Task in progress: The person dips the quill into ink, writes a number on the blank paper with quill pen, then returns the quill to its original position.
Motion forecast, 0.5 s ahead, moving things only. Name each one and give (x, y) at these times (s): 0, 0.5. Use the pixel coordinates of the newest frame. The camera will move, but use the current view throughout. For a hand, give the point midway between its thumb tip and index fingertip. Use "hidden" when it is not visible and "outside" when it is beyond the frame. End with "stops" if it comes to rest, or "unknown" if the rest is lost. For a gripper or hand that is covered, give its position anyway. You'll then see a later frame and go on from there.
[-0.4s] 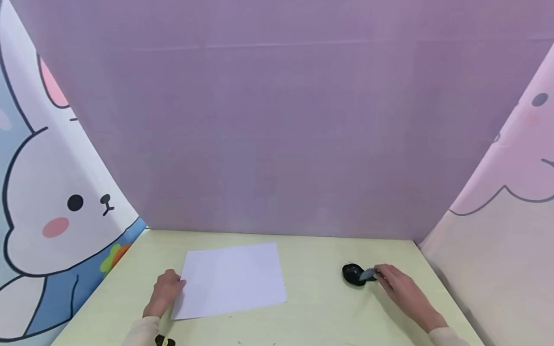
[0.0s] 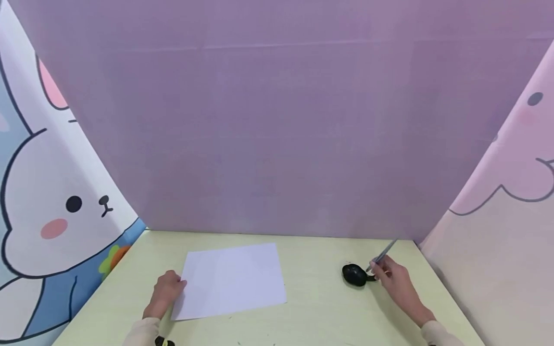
blue feather quill pen: (382, 255) (371, 244)
right hand: (370, 265) (359, 258)

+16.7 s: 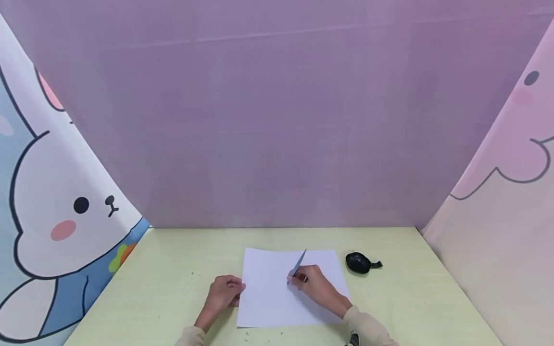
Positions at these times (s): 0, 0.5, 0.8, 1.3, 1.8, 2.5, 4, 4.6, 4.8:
blue feather quill pen: (297, 266) (297, 268) (298, 270) (302, 272) (305, 273) (308, 272) (311, 270) (315, 265) (316, 263)
right hand: (287, 281) (287, 285) (288, 287) (290, 290) (293, 292) (296, 292) (302, 290) (305, 285) (306, 283)

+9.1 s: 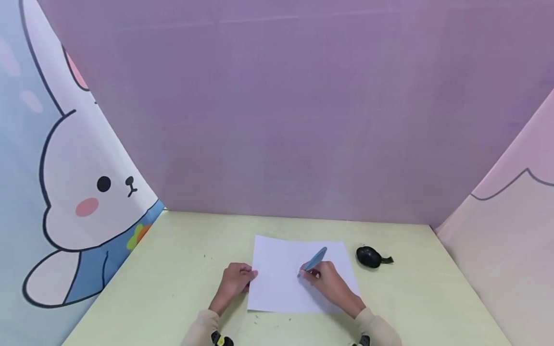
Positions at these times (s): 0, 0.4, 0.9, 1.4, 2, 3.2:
blue feather quill pen: hidden (324, 256) (343, 257) (356, 256) (342, 281) (367, 291)

